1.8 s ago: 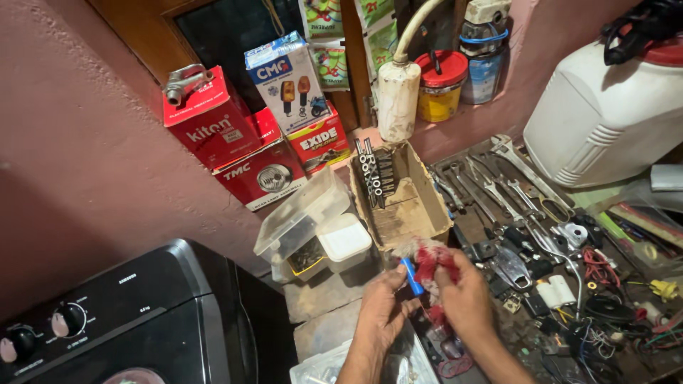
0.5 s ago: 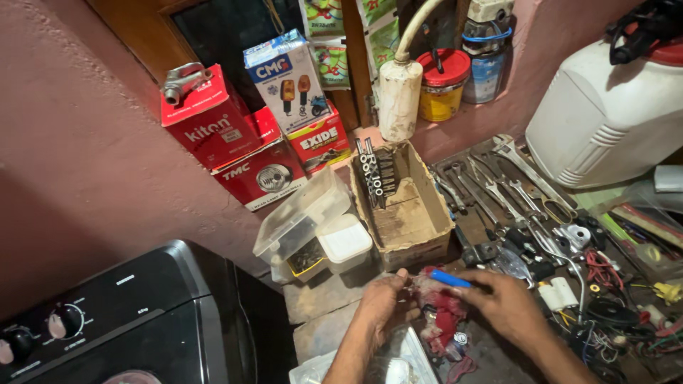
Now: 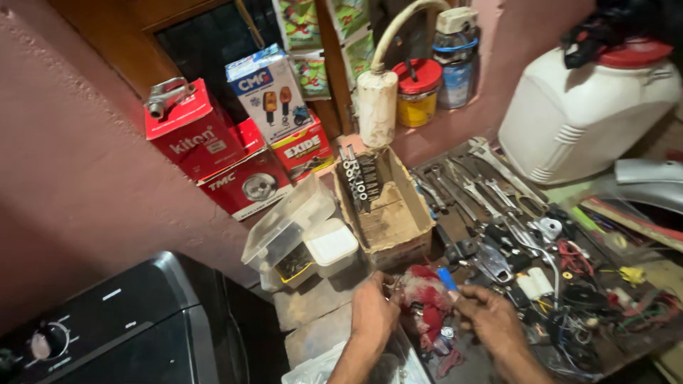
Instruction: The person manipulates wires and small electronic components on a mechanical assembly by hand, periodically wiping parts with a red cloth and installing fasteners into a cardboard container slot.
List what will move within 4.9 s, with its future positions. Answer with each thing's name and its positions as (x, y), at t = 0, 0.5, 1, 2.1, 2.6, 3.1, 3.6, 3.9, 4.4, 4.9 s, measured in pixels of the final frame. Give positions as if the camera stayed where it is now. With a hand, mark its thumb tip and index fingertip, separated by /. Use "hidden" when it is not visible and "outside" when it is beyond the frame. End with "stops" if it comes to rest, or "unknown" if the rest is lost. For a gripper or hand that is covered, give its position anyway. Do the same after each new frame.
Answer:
blue-handled screwdriver: (448, 282) (507, 301) (553, 314) (523, 359) (530, 365) (528, 366) (541, 373) (540, 373) (538, 373) hidden
red and white cloth: (425, 301) (425, 301) (425, 301) (425, 301) (425, 301) (425, 301) (425, 301) (427, 291) (424, 305) (408, 310)
left hand: (396, 292)/(390, 284) (475, 316)/(465, 306) (501, 319)/(492, 312) (522, 353)/(507, 352) (531, 361)/(510, 356) (528, 365)/(504, 362) (498, 359)/(483, 351) (436, 313)/(428, 295) (400, 297)/(399, 284) (381, 295)/(376, 283)
right hand: (454, 300)/(455, 296) (512, 324)/(513, 313) (561, 336)/(570, 326) (577, 332)/(576, 326) (575, 330)/(578, 326) (565, 327)/(567, 322) (513, 329)/(513, 318) (456, 331)/(451, 319) (441, 362)/(441, 330) (459, 344)/(455, 313)

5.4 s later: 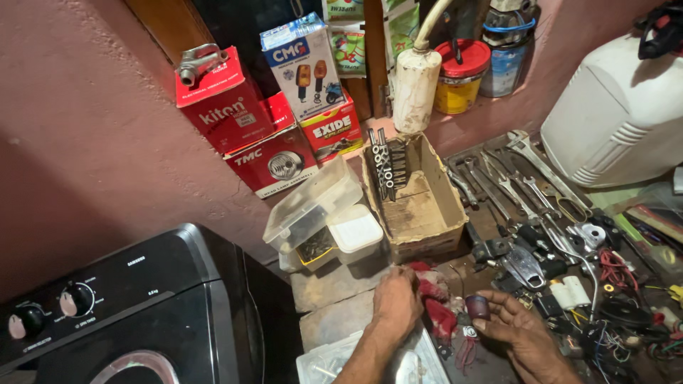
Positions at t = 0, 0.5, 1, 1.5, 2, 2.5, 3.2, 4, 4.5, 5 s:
red and white cloth: (435, 302) (446, 293) (448, 275) hidden hidden hidden hidden (439, 287) (441, 282) (481, 268)
small dark purple cap: (477, 307) (460, 272) (451, 242) (453, 180) (470, 126) (481, 45) (472, 37) (467, 46) stops
left hand: (415, 293)/(413, 278) (436, 270)/(431, 265) (435, 236)/(432, 229) (447, 187)/(442, 180) (463, 137)/(459, 129) (474, 94)/(464, 87) (458, 114)/(451, 112) (421, 254)/(420, 244) (414, 293)/(409, 287) (416, 296)/(414, 290)
right hand: (481, 327)/(478, 297) (454, 290)/(457, 267) (450, 258)/(458, 243) (462, 193)/(457, 180) (477, 133)/(475, 122) (477, 53)/(489, 41) (473, 49)/(481, 36) (440, 260)/(441, 249) (458, 276)/(467, 276) (497, 242)/(483, 240)

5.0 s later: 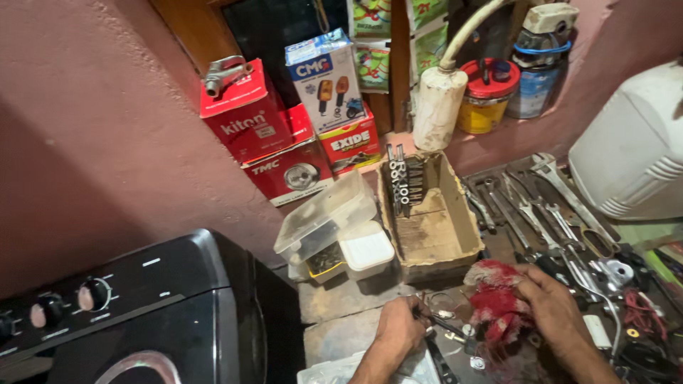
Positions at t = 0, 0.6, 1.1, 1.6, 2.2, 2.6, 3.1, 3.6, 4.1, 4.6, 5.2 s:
red and white cloth: (497, 304) (511, 316) (517, 314) (503, 306) (558, 287) (464, 317) (474, 314) (406, 358) stops
thin red wire: hidden hidden hidden hidden (446, 303) (436, 316) (423, 282) (384, 262) (443, 298) (494, 316) (507, 301)
left hand: (426, 323)/(423, 316) (451, 329)/(452, 313) (460, 327)/(453, 319) (491, 355)/(477, 316) (442, 302)/(442, 306) (435, 296)/(437, 297) (405, 272)/(410, 271) (380, 247)/(384, 247) (434, 298)/(433, 300) (468, 315)/(470, 308) (496, 278)/(493, 258)
right hand: (517, 278)/(502, 273) (543, 297)/(528, 296) (522, 301)/(516, 292) (513, 290)/(506, 278) (565, 266)/(573, 265) (471, 299)/(473, 293) (491, 293)/(487, 283) (405, 338)/(402, 323) (464, 334)/(489, 281) (519, 307)/(495, 297) (529, 312)/(509, 300)

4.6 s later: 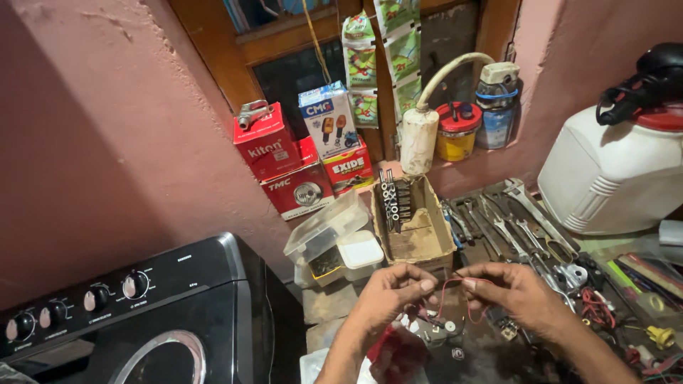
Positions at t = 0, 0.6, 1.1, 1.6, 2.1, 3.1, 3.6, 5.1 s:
thin red wire: (450, 290) (461, 279) (514, 301) (576, 307) (645, 257) hidden hidden hidden
thin black sleeve tube: (409, 311) (409, 311) (409, 311) (409, 311) (409, 311) (409, 311) (409, 311) (431, 318)
left hand: (428, 285)/(431, 282) (451, 260)/(451, 247) (514, 274)/(518, 251) (573, 284)/(581, 265) (623, 252)/(625, 242) (570, 261)/(570, 253) (467, 280)/(466, 275) (420, 321)/(416, 319)
right hand: (470, 283)/(455, 280) (476, 285)/(464, 280) (519, 300)/(521, 310) (600, 304)/(582, 307) (656, 267)/(661, 280) (677, 274)/(678, 271) (495, 285)/(495, 281) (445, 314)/(447, 309)

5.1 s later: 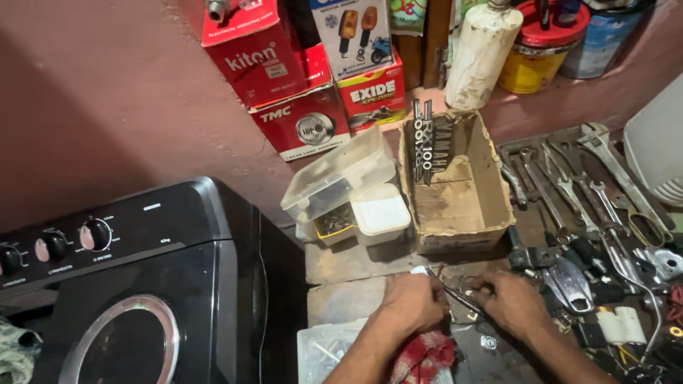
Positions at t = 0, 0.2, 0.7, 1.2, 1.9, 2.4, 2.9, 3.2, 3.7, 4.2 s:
thin black sleeve tube: (457, 295) (466, 302) (468, 308) (473, 312) (469, 294) (443, 289) (447, 288) (475, 287) (497, 304) (502, 313)
left hand: (446, 306)/(440, 300) (452, 299)/(455, 286) (454, 298)/(458, 281) (452, 300)/(459, 292) (437, 285)/(432, 276) (459, 339)/(427, 313) (446, 358)/(428, 323) (445, 334)/(428, 319) (428, 291)/(426, 289) (475, 314)/(464, 310)
right hand: (476, 295)/(479, 287) (475, 292)/(475, 286) (475, 301)/(469, 287) (505, 283)/(501, 289) (490, 305)/(490, 296) (461, 305)/(462, 285) (476, 302)/(480, 292) (496, 301)/(497, 303) (512, 317)/(496, 309) (505, 308)/(486, 308)

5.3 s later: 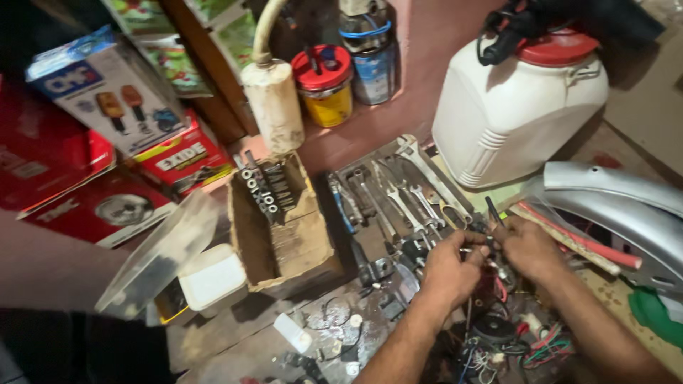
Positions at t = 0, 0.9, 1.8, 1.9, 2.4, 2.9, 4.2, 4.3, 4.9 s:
thin black sleeve tube: (494, 213) (510, 219) hidden hidden hidden hidden hidden hidden hidden
round metal disc part with black bracket: (304, 365) (304, 365) (304, 365) (304, 365) (313, 366) (327, 358) outside stops
left hand: (485, 250)/(480, 240) (467, 242)/(466, 234) (294, 343)/(292, 338) (292, 351)/(290, 347) (299, 355)/(306, 351) (301, 356)/(300, 350) (324, 348)/(321, 343) (332, 347)/(323, 341) (337, 323)/(331, 322)
right hand: (489, 226)/(498, 243) (524, 212)/(519, 206) (336, 361)/(337, 353) (331, 375)/(329, 363) outside/(317, 367) (359, 350)/(360, 332) (366, 377)/(373, 356) (363, 360)/(374, 346) (354, 338)/(357, 332)

